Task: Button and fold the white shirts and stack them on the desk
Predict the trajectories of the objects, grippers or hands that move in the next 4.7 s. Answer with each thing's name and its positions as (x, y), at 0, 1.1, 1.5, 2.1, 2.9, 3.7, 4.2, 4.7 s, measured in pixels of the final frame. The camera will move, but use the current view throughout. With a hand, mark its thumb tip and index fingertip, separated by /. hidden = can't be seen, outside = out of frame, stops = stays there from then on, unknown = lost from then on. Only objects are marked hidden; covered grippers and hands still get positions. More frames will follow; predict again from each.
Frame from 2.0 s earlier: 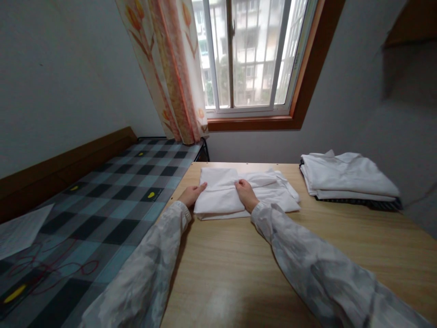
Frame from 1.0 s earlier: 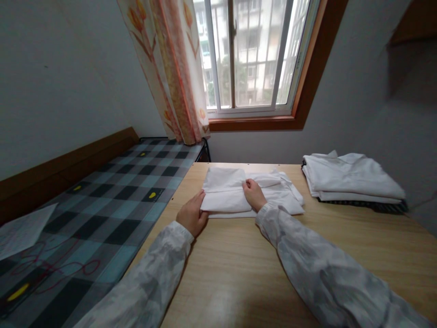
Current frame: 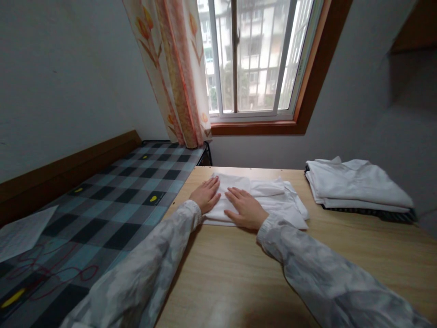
white collared shirt: (253, 200) (249, 204) (248, 205) (246, 205) (245, 204) (246, 204) (235, 202) (234, 201)
left hand: (218, 194)/(220, 182) (218, 222)/(223, 195) (213, 202)/(212, 191) (202, 185)/(200, 189) (215, 197)/(216, 182) (207, 212)/(196, 202) (198, 201)/(188, 193) (203, 198)/(201, 195)
right hand: (227, 212)/(224, 194) (232, 218)/(235, 194) (235, 210)/(241, 191) (235, 213)/(242, 192) (235, 213)/(241, 193) (234, 217)/(236, 194) (253, 220)/(249, 199) (261, 221)/(257, 204)

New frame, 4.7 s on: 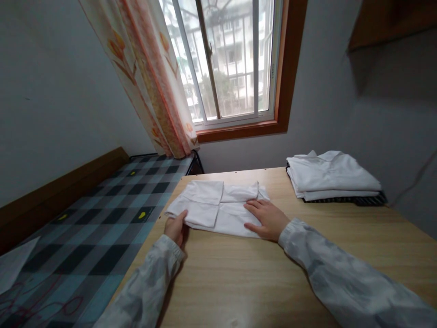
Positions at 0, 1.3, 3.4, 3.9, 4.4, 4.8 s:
white collared shirt: (220, 208) (256, 212) (255, 191) stops
left hand: (189, 209)/(187, 206) (227, 213)/(238, 203) (236, 181)/(232, 187) (235, 189)/(229, 188) (229, 179)/(228, 189) (225, 177)/(229, 179)
right hand: (245, 225)/(242, 208) (298, 232)/(281, 231) (268, 181)/(266, 183) (270, 182)/(273, 191) (266, 175)/(271, 182) (270, 175)/(268, 174)

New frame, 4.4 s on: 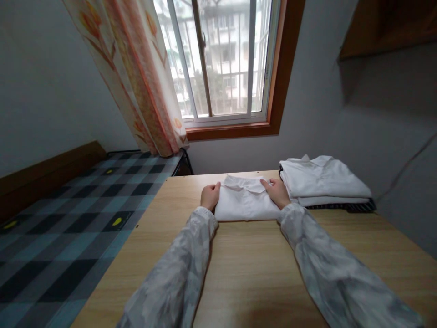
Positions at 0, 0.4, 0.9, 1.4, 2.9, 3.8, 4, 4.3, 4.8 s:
white collared shirt: (247, 200) (245, 199) (245, 201) (247, 205) (253, 217) (254, 223) stops
left hand: (220, 183)/(219, 194) (216, 181)/(220, 182) (225, 184)/(223, 186) (228, 185)/(226, 190) (226, 203)/(222, 203) (225, 208)/(222, 205) (218, 203)/(218, 200) (219, 200)/(217, 199) (222, 202)/(217, 204)
right hand: (260, 180)/(264, 187) (264, 180)/(261, 178) (258, 185)/(256, 180) (261, 186)/(258, 184) (268, 190)/(267, 190) (269, 198)/(268, 189) (266, 202)/(266, 191) (269, 195)/(273, 203) (271, 196)/(273, 197)

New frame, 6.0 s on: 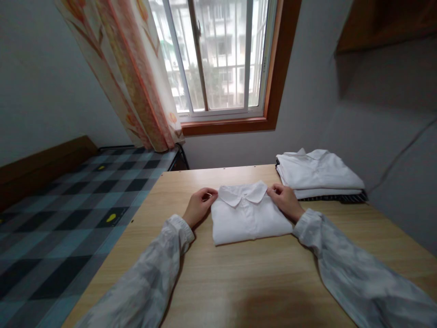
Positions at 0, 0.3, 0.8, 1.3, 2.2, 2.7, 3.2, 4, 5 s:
white collared shirt: (249, 214) (250, 213) (248, 213) (248, 213) (248, 213) (249, 217) (247, 216) (240, 218) (254, 207)
left hand: (219, 195)/(218, 195) (218, 195)/(214, 190) (214, 189)/(214, 185) (243, 221)/(245, 195) (224, 207)/(222, 194) (222, 201)/(216, 195) (223, 204)/(218, 191) (218, 199)/(217, 202) (219, 198)/(215, 197)
right hand: (266, 189)/(271, 195) (266, 188)/(268, 188) (276, 179)/(274, 181) (248, 213)/(244, 193) (273, 213)/(275, 191) (271, 207)/(276, 189) (261, 204)/(267, 188) (259, 199)/(264, 186) (274, 186)/(270, 184)

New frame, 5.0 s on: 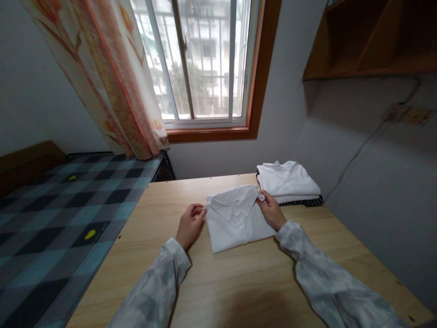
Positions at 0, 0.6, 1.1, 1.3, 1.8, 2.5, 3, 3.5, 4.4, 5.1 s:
white collared shirt: (238, 218) (288, 166) (285, 175) (290, 178) stops
left hand: (208, 210)/(204, 209) (208, 210)/(205, 209) (209, 210)/(206, 209) (208, 210)/(206, 209) (209, 212)/(206, 210) (233, 236)/(229, 211) (235, 240)/(231, 215) unknown
right hand: (255, 197)/(252, 195) (297, 152)/(299, 155) (301, 163)/(301, 161) (300, 161)/(301, 154) (275, 180)/(276, 171) (249, 225)/(245, 206) (247, 228)/(244, 210) (247, 228)/(245, 209) (247, 227)/(244, 210) (281, 192)/(283, 178)

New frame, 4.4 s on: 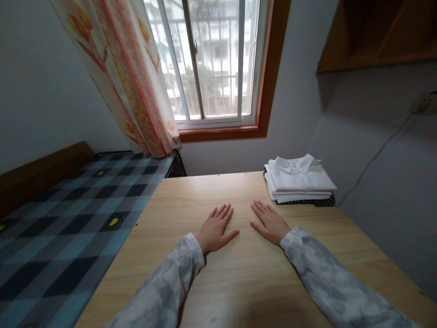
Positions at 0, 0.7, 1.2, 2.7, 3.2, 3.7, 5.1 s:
white collared shirt: (299, 176) (299, 176) (290, 174) (227, 203) (229, 201) (224, 204) (218, 211)
left hand: (237, 232)/(236, 209) (224, 217)/(224, 210) (223, 214)/(222, 208) (214, 212)/(214, 209) (207, 206)/(205, 205) (189, 207)/(188, 204) (171, 207)/(169, 205)
right hand: (252, 222)/(249, 206) (289, 190)/(291, 176) (292, 178)/(290, 174) (238, 204)/(240, 197) (250, 196)/(249, 197) (245, 198)/(243, 191) (266, 210)/(264, 203)

